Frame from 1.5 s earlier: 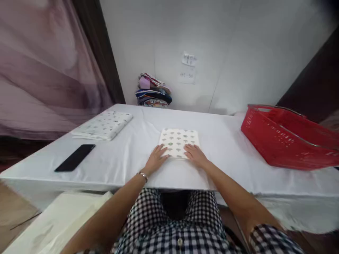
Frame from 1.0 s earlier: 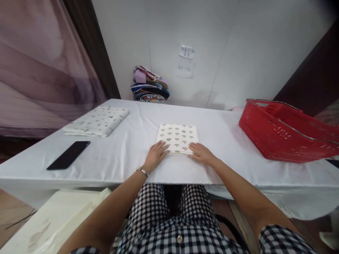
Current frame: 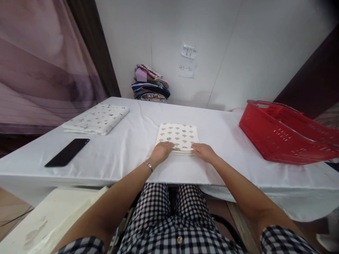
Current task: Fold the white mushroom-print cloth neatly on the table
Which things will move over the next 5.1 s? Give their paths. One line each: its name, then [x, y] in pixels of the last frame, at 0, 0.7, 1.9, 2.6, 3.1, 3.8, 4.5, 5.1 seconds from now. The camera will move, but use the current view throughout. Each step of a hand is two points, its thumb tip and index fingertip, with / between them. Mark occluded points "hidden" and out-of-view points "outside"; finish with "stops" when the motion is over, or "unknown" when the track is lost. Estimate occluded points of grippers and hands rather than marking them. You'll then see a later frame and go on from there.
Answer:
white mushroom-print cloth: [178, 138] [178, 137] [177, 138] [177, 138] [177, 138] [178, 138] [180, 135] [190, 141]
left hand: [172, 148]/[174, 146] [168, 149]/[174, 146] [167, 154]/[171, 147] [166, 154]/[170, 146] [158, 154]/[167, 146] [159, 154]/[167, 144] [162, 147]/[169, 136] [162, 120]/[159, 115]
right hand: [194, 149]/[190, 148] [196, 147]/[189, 144] [193, 155]/[189, 146] [187, 154]/[185, 145] [198, 154]/[189, 147] [200, 149]/[190, 142] [204, 138]/[196, 131] [207, 115]/[209, 103]

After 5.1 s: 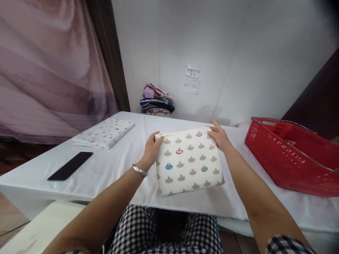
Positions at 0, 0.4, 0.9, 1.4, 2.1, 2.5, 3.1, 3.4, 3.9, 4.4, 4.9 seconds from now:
white mushroom-print cloth: [189, 160] [181, 164] [180, 166] [182, 164] [181, 164] [180, 164] [168, 155] stops
left hand: [162, 137]/[159, 132] [162, 153]/[156, 148] [161, 152]/[156, 148] [159, 152]/[155, 148] [159, 151]/[155, 148] [164, 158]/[158, 150] unknown
right hand: [207, 133]/[210, 120] [192, 148]/[196, 145] [190, 148]/[193, 143] [162, 159]/[164, 152] [196, 157]/[198, 151] [198, 165]/[199, 160] [191, 153]/[191, 148] [186, 158]/[185, 152] [181, 168]/[178, 163] [184, 165]/[180, 163] [185, 166]/[181, 165]

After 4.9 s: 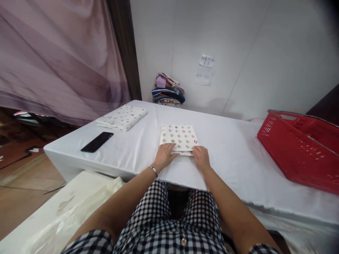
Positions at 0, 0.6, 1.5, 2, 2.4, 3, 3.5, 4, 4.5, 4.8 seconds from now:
left hand: [178, 154]/[176, 146] [181, 153]/[181, 148] [180, 152]/[180, 154] [179, 153]/[181, 154] [178, 152]/[178, 149] [165, 150]/[167, 153] [170, 153]/[172, 148] [175, 152]/[177, 151] [175, 154]/[174, 156] [182, 145]/[180, 143]

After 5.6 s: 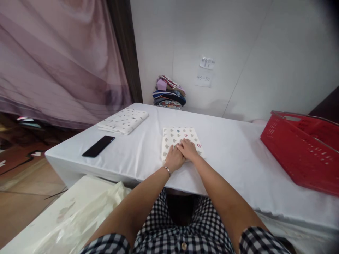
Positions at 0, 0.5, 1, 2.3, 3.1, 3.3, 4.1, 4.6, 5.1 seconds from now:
white mushroom-print cloth: [181, 142] [181, 142] [181, 142] [189, 141] [188, 144] stops
left hand: [186, 156]/[186, 146] [176, 145]/[177, 144] [175, 146]/[175, 141] [164, 139]/[167, 137] [168, 150]/[170, 144] [181, 146]/[180, 140] [182, 141]/[179, 135] [183, 138]/[177, 134] [179, 134]/[172, 132]
right hand: [178, 145]/[177, 142] [179, 149]/[180, 143] [186, 159]/[187, 150] [192, 162]/[187, 153] [205, 164]/[197, 158] [195, 160]/[193, 156] [186, 147]/[191, 141] [192, 146]/[199, 141] [193, 146]/[199, 141]

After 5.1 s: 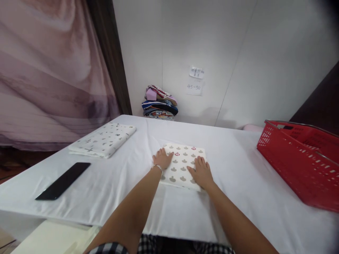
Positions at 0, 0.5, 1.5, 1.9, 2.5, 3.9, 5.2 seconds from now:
left hand: [173, 152]/[164, 148] [175, 151]/[171, 146] [170, 165]/[164, 157] [164, 167]/[161, 162] [159, 176]/[160, 168] [163, 138]/[163, 141] [167, 160]/[164, 154]

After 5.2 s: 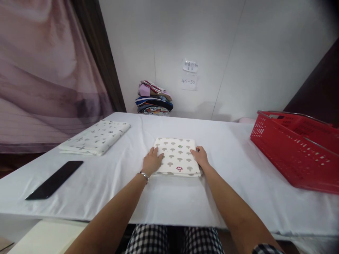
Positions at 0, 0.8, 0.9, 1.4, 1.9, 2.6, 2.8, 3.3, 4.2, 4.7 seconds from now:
left hand: [162, 154]/[158, 148] [162, 153]/[158, 148] [162, 153]/[158, 148] [161, 153]/[158, 148] [162, 155]/[160, 148] [182, 151]/[178, 144] [182, 152]/[179, 145] [182, 153]/[181, 146] [183, 152]/[181, 146] [191, 161]/[188, 153]
right hand: [192, 150]/[195, 149] [195, 149]/[195, 151] [195, 150]/[195, 151] [194, 150]/[195, 150] [194, 149]/[194, 153] [193, 148]/[195, 153] [195, 147]/[195, 152] [193, 142]/[194, 147] unknown

